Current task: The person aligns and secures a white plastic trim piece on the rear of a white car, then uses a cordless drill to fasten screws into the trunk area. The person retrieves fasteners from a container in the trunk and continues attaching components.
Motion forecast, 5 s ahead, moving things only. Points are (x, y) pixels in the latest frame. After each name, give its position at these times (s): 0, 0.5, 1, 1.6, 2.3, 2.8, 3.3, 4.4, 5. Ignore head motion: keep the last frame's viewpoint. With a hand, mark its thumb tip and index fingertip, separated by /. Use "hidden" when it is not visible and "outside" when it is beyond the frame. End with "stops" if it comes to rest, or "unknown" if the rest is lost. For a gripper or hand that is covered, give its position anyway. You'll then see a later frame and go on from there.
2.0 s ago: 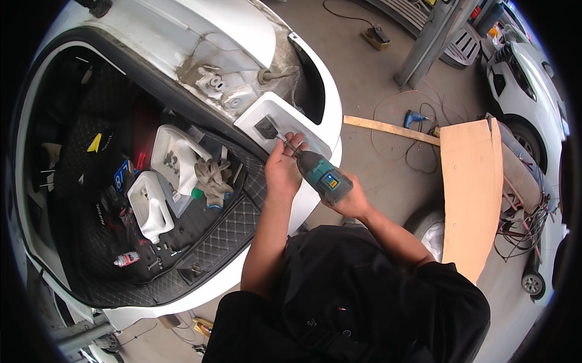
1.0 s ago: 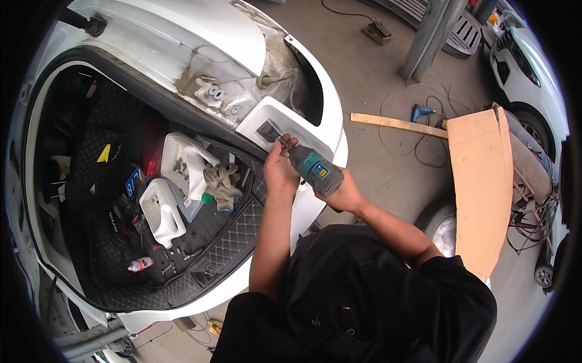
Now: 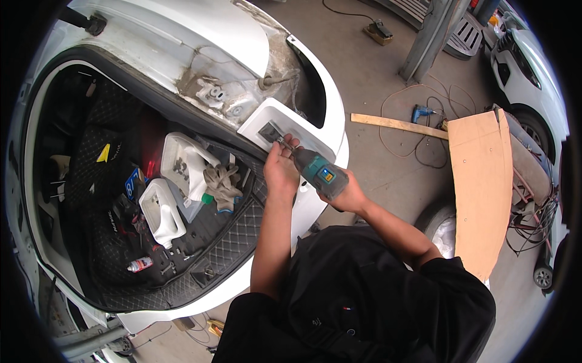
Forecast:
teal cordless drill: (320, 173) (324, 217) (309, 263) (300, 249) (315, 219) (306, 229) (310, 215) (334, 217) (325, 221)
white plastic bumper trim: (307, 137) (307, 137) (307, 137) (300, 156) (299, 154) (297, 153) (297, 153) (301, 148) (303, 145)
left hand: (273, 142)/(288, 136) (370, 254)/(323, 214) (344, 252)/(314, 242) (331, 238)/(306, 231) (344, 213)/(322, 202) (337, 222)/(317, 212) (336, 208)/(313, 196) (355, 209)/(323, 207) (334, 217)/(312, 206)
right hand: (320, 194)/(317, 174) (344, 240)/(318, 198) (329, 146)/(326, 118) (306, 130)/(307, 112) (296, 127)/(302, 115) (310, 145)/(299, 109) (318, 139)/(293, 114) (301, 125)/(300, 130) (308, 123)/(295, 131)

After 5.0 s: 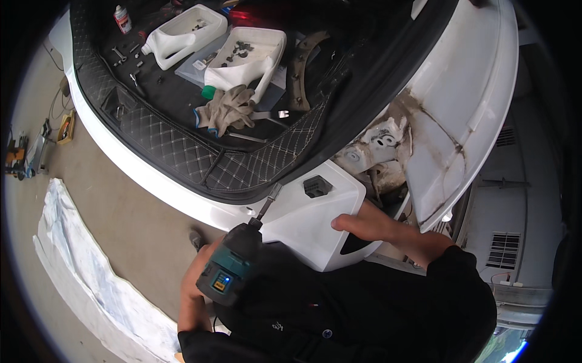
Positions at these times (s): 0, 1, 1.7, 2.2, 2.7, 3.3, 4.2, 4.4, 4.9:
teal cordless drill: (230, 263) (276, 265) (284, 258) (287, 250) (286, 249) (292, 260) (293, 253) stops
white plastic bumper trim: (309, 221) (318, 223) (322, 224) stops
left hand: (239, 273)/(240, 241) (272, 278)/(271, 236) (281, 271)/(278, 230) (284, 265)/(283, 223) (288, 265)/(285, 223) (290, 276)/(288, 231) (286, 267)/(288, 221) (292, 269)/(290, 223) (297, 269)/(292, 223)

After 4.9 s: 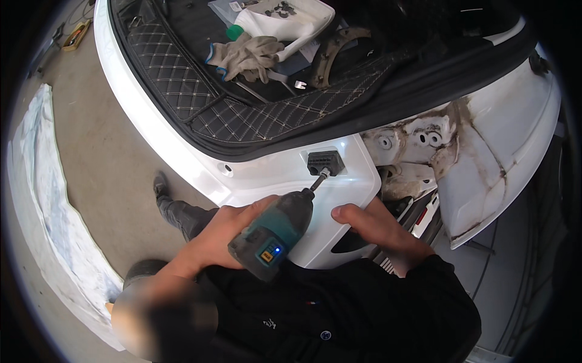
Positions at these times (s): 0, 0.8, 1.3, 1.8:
teal cordless drill: (274, 233) (277, 232) (256, 219) (187, 234)
white plastic bumper trim: (321, 211) (324, 210) (318, 201) (291, 200)
left hand: (267, 255)/(280, 198) (271, 254)/(280, 197) (256, 243)/(263, 195) (192, 256)/(191, 212)
right hand: (335, 210)/(321, 199) (341, 207)/(323, 192) (343, 189)/(334, 181) (338, 191)/(330, 187)

